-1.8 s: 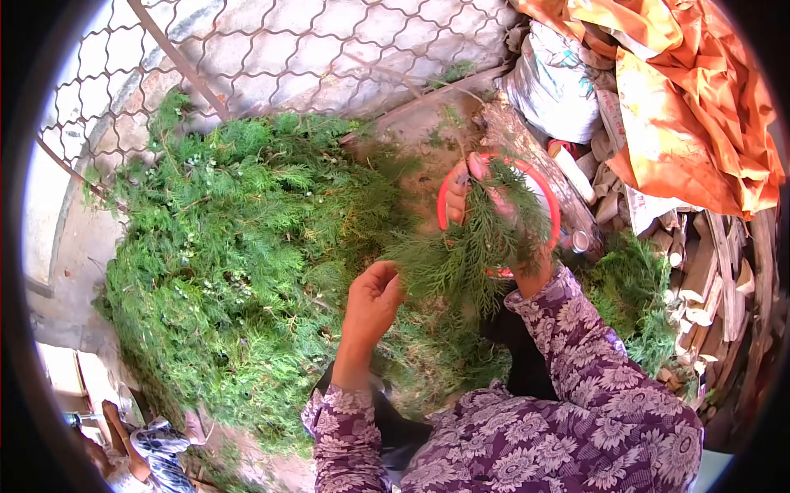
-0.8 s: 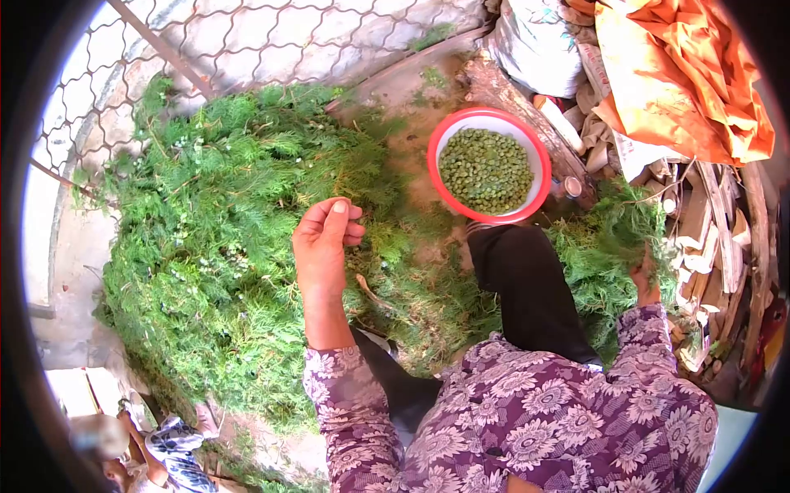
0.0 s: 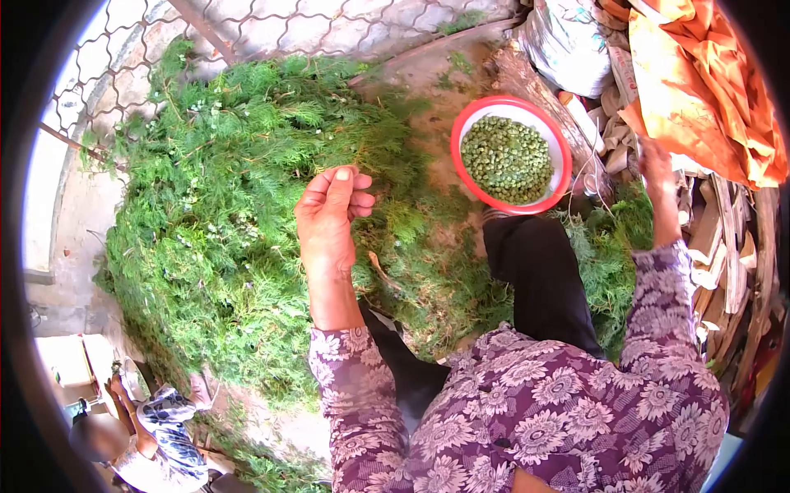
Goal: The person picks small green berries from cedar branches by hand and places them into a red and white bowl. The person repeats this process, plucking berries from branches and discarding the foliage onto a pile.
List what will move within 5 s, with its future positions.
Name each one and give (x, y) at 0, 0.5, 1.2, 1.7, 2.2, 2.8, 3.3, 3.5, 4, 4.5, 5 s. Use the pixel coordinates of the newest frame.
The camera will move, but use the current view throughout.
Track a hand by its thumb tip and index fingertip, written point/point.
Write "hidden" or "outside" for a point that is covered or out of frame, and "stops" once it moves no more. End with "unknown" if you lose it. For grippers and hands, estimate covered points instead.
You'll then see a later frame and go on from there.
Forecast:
dark green cedar branch: (588, 249) (584, 239) (617, 248) (633, 281) hidden hidden hidden hidden hidden hidden hidden
left hand: (344, 170)/(355, 169) (350, 168)/(362, 169) (361, 163)/(372, 163) (332, 179)/(345, 178) (269, 194)/(286, 188) (239, 219)/(263, 212) (226, 229)/(249, 221) (214, 230)/(237, 221) (217, 232)/(236, 223) unknown
right hand: (641, 141)/(637, 141) (575, 190)/(578, 192) (664, 246)/(664, 240) (675, 268)/(679, 272) (401, 166)/(399, 155) (353, 187)/(358, 173) (364, 182)/(368, 182) (367, 186)/(373, 186) (411, 246)/(419, 247) (399, 219)/(405, 212) (379, 203)/(387, 200)

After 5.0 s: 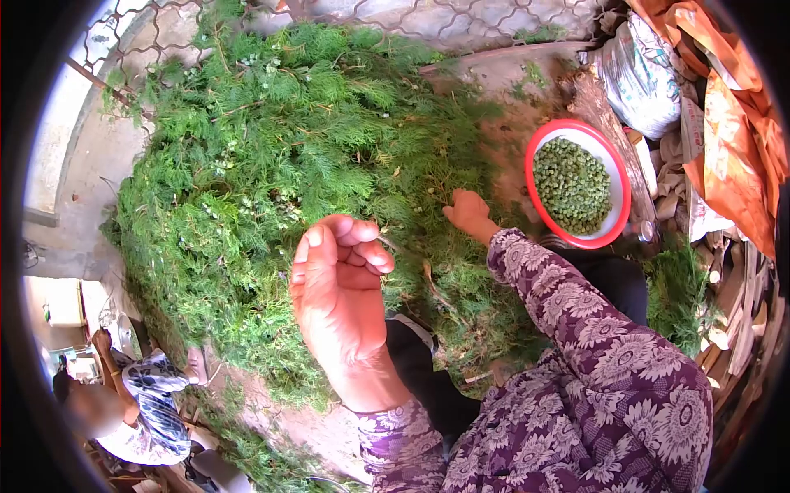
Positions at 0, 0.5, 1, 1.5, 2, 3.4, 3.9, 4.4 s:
bushy yellow-green cedar branch: (430, 185) (433, 186) (480, 151) (509, 181) (461, 181) (558, 169) (542, 183) (521, 189)
left hand: (307, 233)/(342, 224) (319, 227)/(349, 221) (487, 270)/(510, 266) (468, 218)/(446, 192) (428, 190)/(409, 168) (536, 185)/(537, 189) (508, 177)/(514, 184) (484, 161)/(495, 165)
right hand: (448, 211)/(457, 208) (453, 217)/(460, 218) (496, 191)/(498, 190) (534, 181)/(531, 170) (538, 335)/(511, 328) (586, 163)/(579, 158) (636, 112)/(630, 112) (568, 218)/(559, 216)

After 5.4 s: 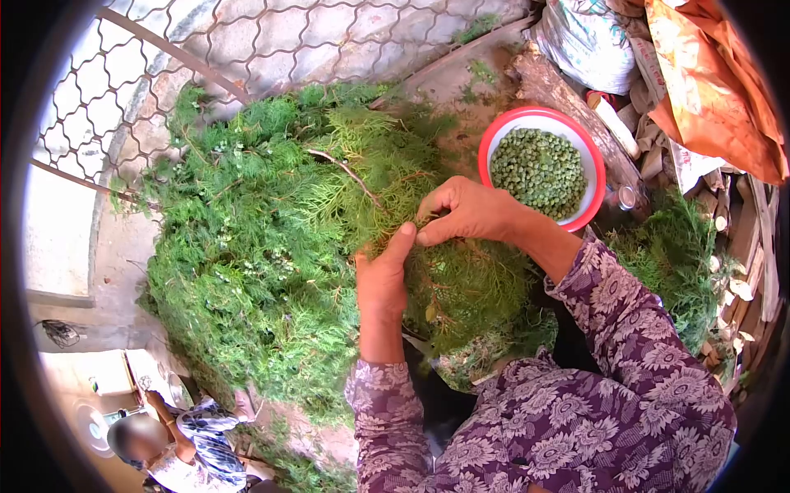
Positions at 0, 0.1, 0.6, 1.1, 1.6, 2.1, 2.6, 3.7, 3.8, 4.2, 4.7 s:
bushy yellow-green cedar branch: (410, 234) (404, 235) (382, 244) (390, 242) (366, 240) (378, 238) (388, 238) (361, 222) (362, 223) (343, 230) (376, 214)
left hand: (405, 226)/(391, 214) (401, 228)/(384, 216) (370, 236)/(354, 223) (395, 237)/(379, 236) (366, 241)/(357, 244) (371, 237)/(366, 234) (380, 236)/(369, 231) (343, 229)/(350, 225) (343, 229)/(350, 224) (315, 237)/(320, 232) (358, 222)/(357, 209)
right hand: (424, 237)/(425, 234) (425, 220)/(426, 223) (433, 233)/(430, 230) (442, 219)/(440, 214) (464, 170)/(457, 168) (436, 207)/(428, 215) (436, 246)/(434, 249) (429, 253)/(428, 234) (432, 247)/(434, 235) (452, 248)/(445, 242) (425, 254)/(422, 209)

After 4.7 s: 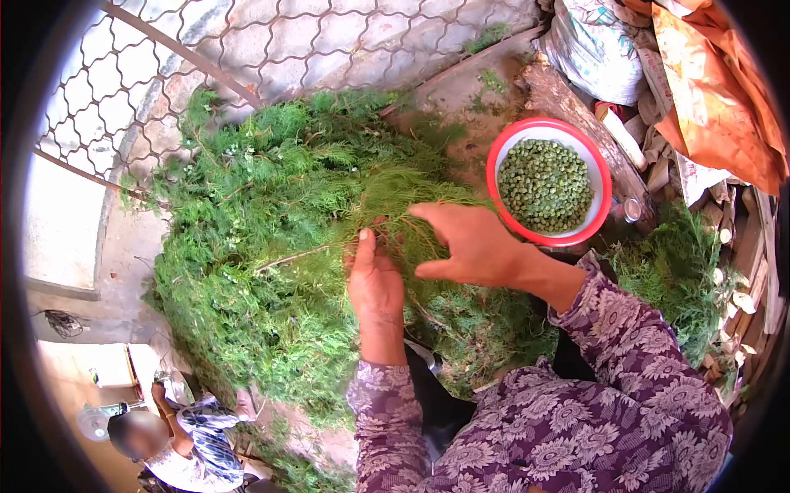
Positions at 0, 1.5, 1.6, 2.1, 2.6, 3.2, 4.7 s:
bushy yellow-green cedar branch: (383, 224) (376, 234) (377, 234) (365, 242) (353, 240) (377, 217) (730, 243)
left hand: (365, 232)/(365, 219) (397, 246)/(389, 241) (396, 245)/(389, 241) (337, 244)/(333, 244) (360, 242)/(355, 242) (439, 259)/(438, 258) (361, 267)/(366, 257)
right hand: (429, 266)/(427, 221) (426, 246)/(419, 229) (426, 246)/(421, 232) (494, 180)/(485, 178) (538, 140)/(540, 137) (435, 258)/(433, 235) (739, 254)/(744, 252)

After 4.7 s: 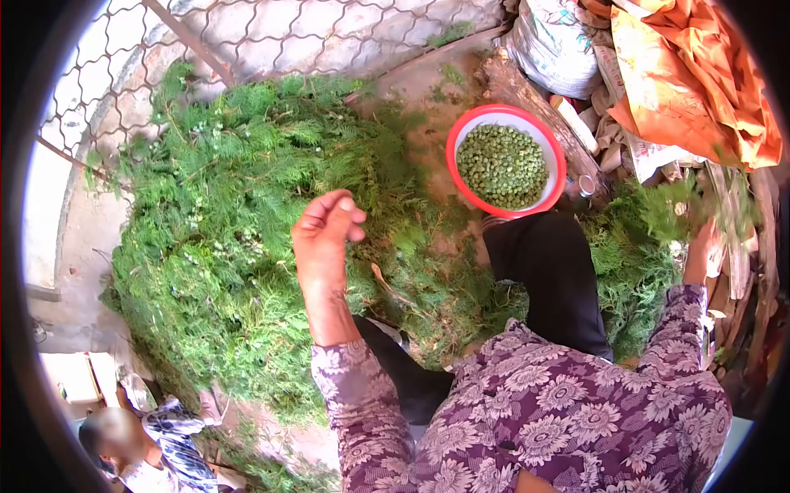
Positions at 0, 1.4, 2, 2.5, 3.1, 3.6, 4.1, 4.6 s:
left hand: (346, 200)/(349, 193) (260, 243)/(271, 232) (276, 252)/(287, 239) (300, 237)/(310, 227) (303, 231)/(312, 224) (296, 251)/(306, 241) (311, 251)/(320, 244) (309, 251)/(317, 244)
right hand: (695, 219)/(700, 217) (460, 288)/(463, 282) (463, 304)/(441, 290) (511, 319)/(509, 310) (475, 294)/(474, 285) (464, 277)/(468, 269) (474, 260)/(473, 251) (422, 228)/(431, 219)

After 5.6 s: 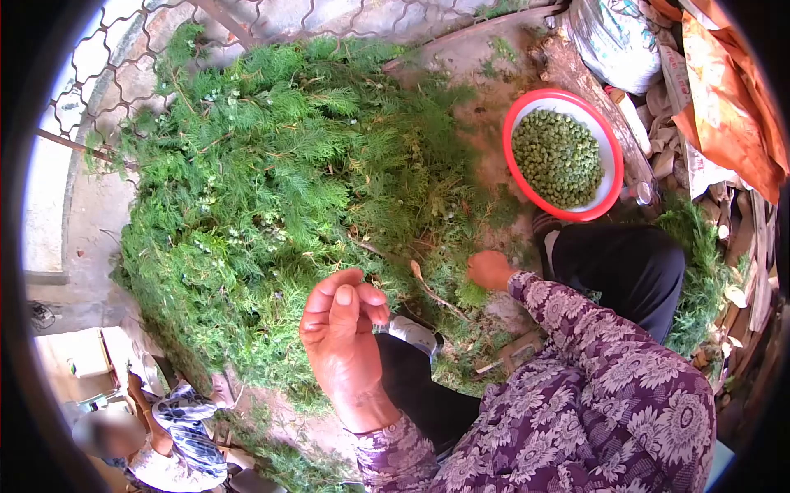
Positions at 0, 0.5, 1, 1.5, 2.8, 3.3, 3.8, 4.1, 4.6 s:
slender cedar branch: (459, 261) (484, 269) (444, 186) (399, 187) (447, 183) (427, 185) (427, 190) (420, 194) (433, 193)
left hand: (342, 289)/(354, 273) (368, 277)/(377, 264) (466, 225)/(473, 225) (412, 202)/(408, 199) (463, 177)/(445, 170) (457, 184)/(440, 178) (464, 194)/(445, 185) (476, 197)/(459, 192) (503, 201)/(487, 196)
right hand: (471, 272)/(477, 273) (520, 291)/(535, 288) (518, 247)/(537, 243) (500, 219)/(494, 180) (518, 203)/(523, 184) (533, 239)/(527, 221) (546, 143)/(535, 150) (512, 180)/(503, 170) (520, 175)/(518, 168)

